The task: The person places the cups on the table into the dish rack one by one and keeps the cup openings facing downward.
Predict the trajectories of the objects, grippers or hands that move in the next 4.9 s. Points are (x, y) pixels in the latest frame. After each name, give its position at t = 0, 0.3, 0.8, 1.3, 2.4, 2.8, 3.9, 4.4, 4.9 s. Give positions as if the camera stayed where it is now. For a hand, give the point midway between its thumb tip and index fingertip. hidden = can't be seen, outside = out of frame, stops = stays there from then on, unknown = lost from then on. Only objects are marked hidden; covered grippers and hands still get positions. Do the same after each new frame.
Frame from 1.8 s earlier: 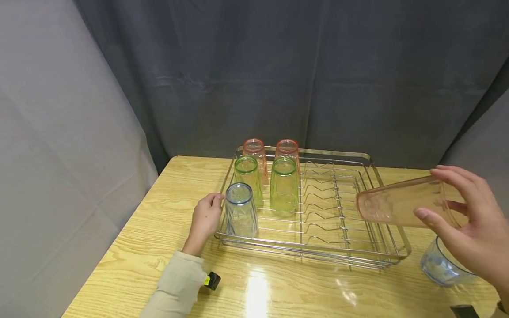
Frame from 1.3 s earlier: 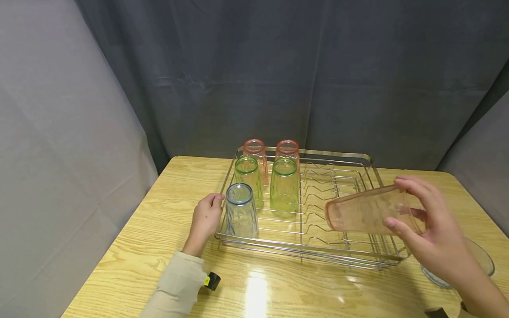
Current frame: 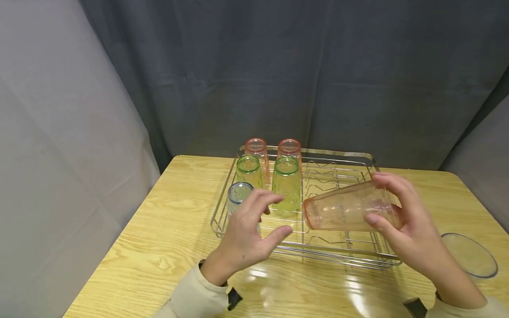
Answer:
translucent pink cup: (348, 208) (339, 213) (332, 214) (318, 212) (292, 205) (290, 206) (288, 215) stops
left hand: (293, 210) (312, 219) (312, 215) (303, 204) (296, 188) (297, 189) (301, 200) (303, 195) (303, 194)
right hand: (371, 195) (364, 196) (354, 198) (342, 211) (391, 203) (389, 204) stops

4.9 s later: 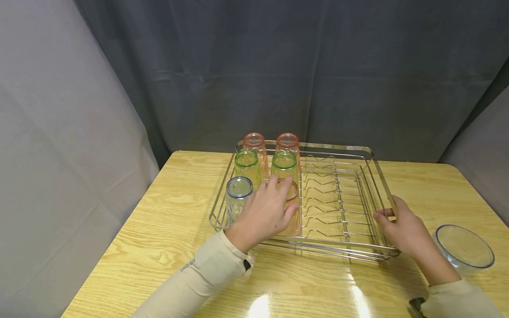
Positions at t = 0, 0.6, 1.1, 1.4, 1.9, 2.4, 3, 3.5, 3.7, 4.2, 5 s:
translucent blue cup: (459, 250) (459, 250) (459, 250) (459, 250) (459, 250) (459, 250) (459, 250) (440, 252) stops
left hand: (301, 189) (251, 168) (226, 185) (227, 189) stops
right hand: (387, 201) (387, 201) (387, 201) (387, 201) (388, 199) (415, 190) (442, 215) (433, 226) stops

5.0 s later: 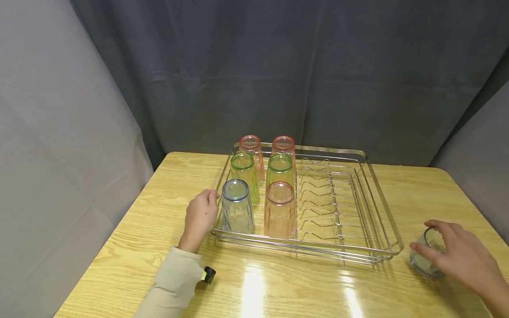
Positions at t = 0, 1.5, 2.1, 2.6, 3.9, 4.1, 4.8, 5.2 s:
translucent blue cup: (430, 253) (447, 230) (422, 211) (381, 211) (324, 218) (324, 218) (299, 199) (314, 189)
left hand: (225, 193) (224, 193) (215, 184) (231, 182) (307, 215) (305, 211) (290, 195) (307, 181)
right hand: (423, 230) (445, 205) (416, 192) (380, 195) (329, 199) (330, 197) (377, 203) (387, 203)

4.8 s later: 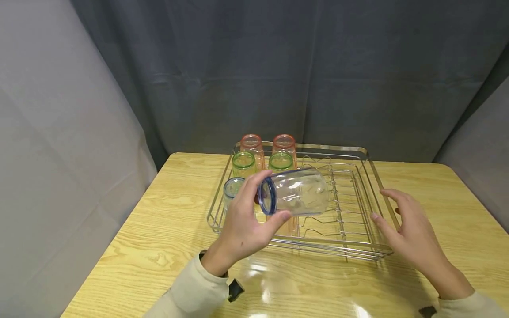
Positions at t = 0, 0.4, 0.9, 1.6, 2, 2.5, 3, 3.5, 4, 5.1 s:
translucent blue cup: (294, 193) (309, 182) (335, 178) (359, 174) (364, 179) (364, 190) (361, 199) (360, 199) (359, 199) hidden
left hand: (289, 191) (307, 178) (335, 170) (364, 164) (370, 167) (367, 180) stops
right hand: (378, 200) (389, 200) (385, 200) (385, 201) (382, 201) stops

